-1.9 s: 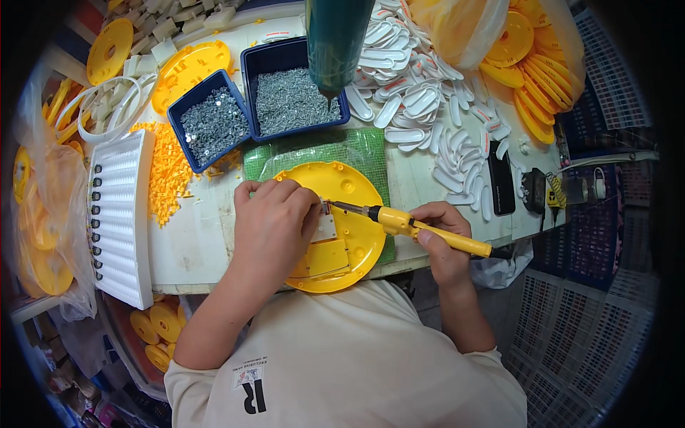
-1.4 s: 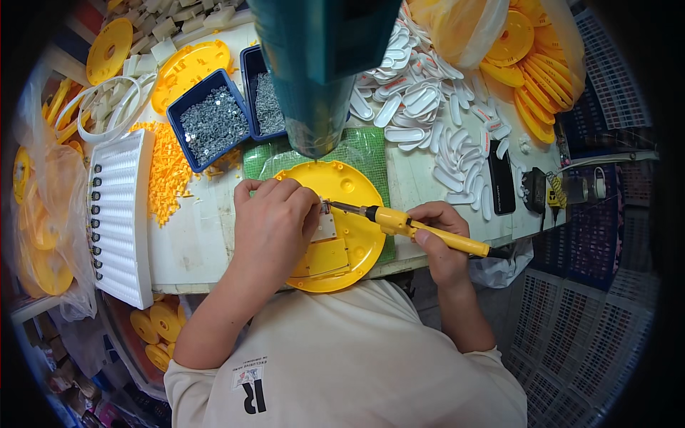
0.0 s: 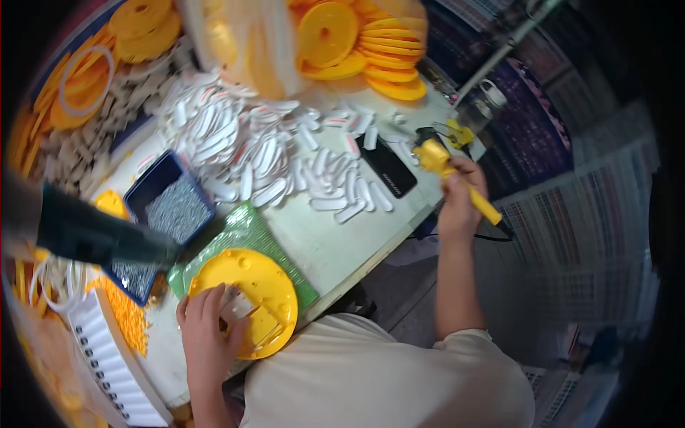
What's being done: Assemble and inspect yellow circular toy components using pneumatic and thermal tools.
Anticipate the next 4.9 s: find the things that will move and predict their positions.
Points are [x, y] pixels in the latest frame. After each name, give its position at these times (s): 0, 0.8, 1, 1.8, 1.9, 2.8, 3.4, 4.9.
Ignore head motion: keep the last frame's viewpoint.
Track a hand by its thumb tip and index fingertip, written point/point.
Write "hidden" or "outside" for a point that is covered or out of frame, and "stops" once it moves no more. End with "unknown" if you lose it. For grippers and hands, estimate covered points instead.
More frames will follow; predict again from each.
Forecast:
yellow soldering iron: [452, 177] [476, 156] stops
yellow round toy base with battery compartment: [243, 303] [235, 302] [235, 302] [215, 311] [217, 311] [228, 306] [224, 310] [230, 306]
left hand: [242, 323]/[223, 288] [211, 369]/[186, 343] [227, 350]/[220, 343] [164, 304]/[155, 301] [164, 299]/[157, 297] [210, 330]/[214, 327] [220, 336]/[214, 326] [212, 331]/[212, 316]
right hand: [450, 174]/[450, 159] [455, 165]/[447, 166] [358, 207]/[354, 200] [227, 342]/[209, 337] [228, 343]/[210, 337] [224, 329]/[205, 323] [227, 340]/[202, 331] [234, 286]/[210, 271]

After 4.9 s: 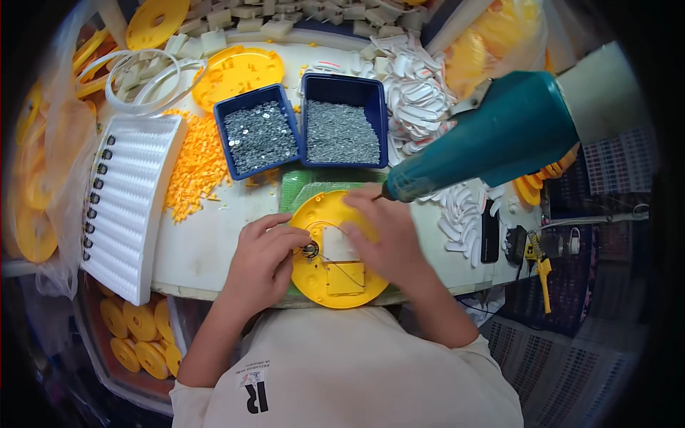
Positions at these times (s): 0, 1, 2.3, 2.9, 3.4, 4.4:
yellow round toy base with battery compartment: [339, 248] [345, 247] [345, 247] [357, 245] [369, 250] [383, 249]
yellow round cover with center hole: [514, 146] [514, 146] [514, 146] [514, 146] [504, 139] [535, 156]
white oval label insert: hidden [361, 248] [330, 191] [341, 190] hidden hidden
left hand: [284, 254]/[303, 242] [280, 254]/[305, 239] [288, 251]/[294, 228] [277, 250]/[286, 228] [270, 245]/[279, 225] [271, 239]/[280, 224]
right hand: [349, 233]/[343, 206] [363, 256]/[347, 234] [356, 201]/[339, 185] [365, 199]/[363, 182] [495, 152]/[501, 152] [549, 170]/[550, 180]

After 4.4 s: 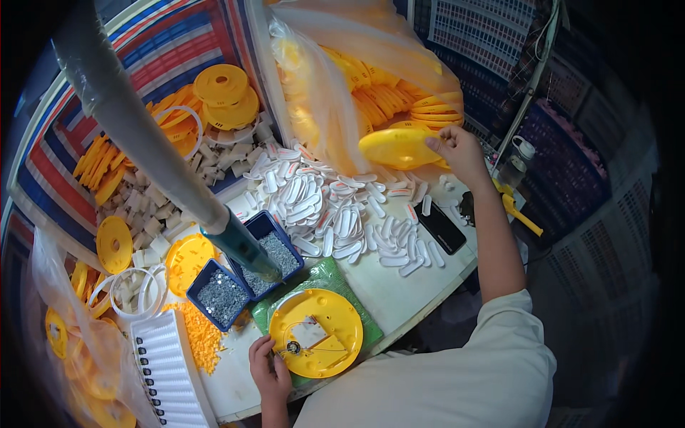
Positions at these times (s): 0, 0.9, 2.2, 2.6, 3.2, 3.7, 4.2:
yellow round cover with center hole: [402, 147] [276, 328] [269, 337] [286, 360] [286, 358] [284, 363] [288, 354]
white plastic ring: [135, 293] [135, 293] [168, 312] [276, 382] [310, 349] [312, 358] [306, 362]
left hand: [275, 355]/[273, 342] [243, 382]/[237, 350] [127, 359]/[130, 340] [228, 347]/[231, 340] [209, 372]/[196, 333] [267, 374]/[268, 347] [224, 376]/[257, 347]
right hand: [424, 141]/[438, 143] [352, 363]/[351, 339] [317, 331]/[301, 308] [318, 325]/[300, 320] [331, 311]/[309, 315] [315, 310]/[301, 287] [313, 305]/[299, 294]

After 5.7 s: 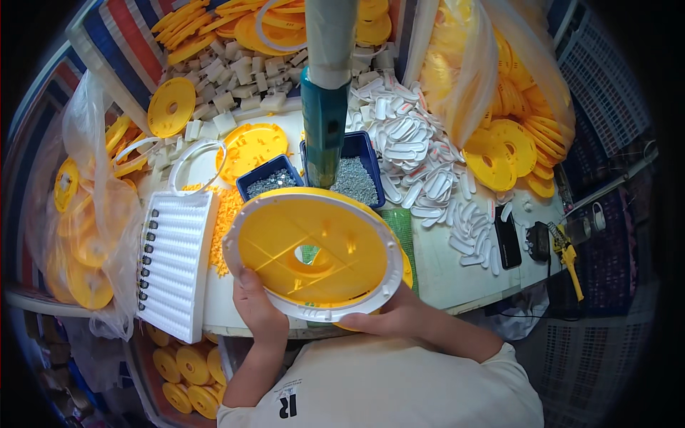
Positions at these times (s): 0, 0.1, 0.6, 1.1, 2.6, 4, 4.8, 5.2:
yellow round toy base with battery compartment: [374, 282] [374, 282] [374, 282] hidden [349, 286] [375, 285] [361, 265] [360, 264]
yellow round cover with center hole: [310, 254] [311, 249] [325, 277] [357, 277] [366, 278] [374, 303] hidden hidden
white plastic ring: [312, 255] [313, 250] [325, 276] [359, 276] hidden hidden hidden hidden
left hand: [243, 268]/[259, 244] [244, 267]/[260, 242] [255, 266]/[268, 252] [280, 264]/[294, 246] [314, 287]/[320, 267] [345, 307]/[331, 263] [330, 308]/[342, 291] [333, 251]/[335, 229]
right hand: [346, 318]/[338, 271] [341, 319]/[334, 270] [383, 262]/[369, 241] [354, 283]/[329, 263] [380, 294]/[366, 276] [402, 295]/[400, 255] [378, 238]/[379, 224] [366, 190]/[367, 181]

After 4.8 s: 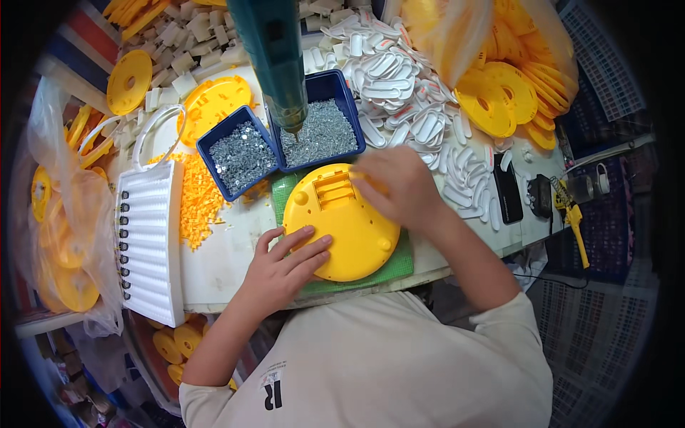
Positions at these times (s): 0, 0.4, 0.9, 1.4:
left hand: [312, 273]/[322, 254] [308, 209]/[307, 184] [305, 145]/[297, 140] [300, 147]/[296, 139]
right hand: [359, 190]/[359, 175] [342, 136]/[343, 126] [337, 135]/[339, 129] [369, 157]/[368, 150]

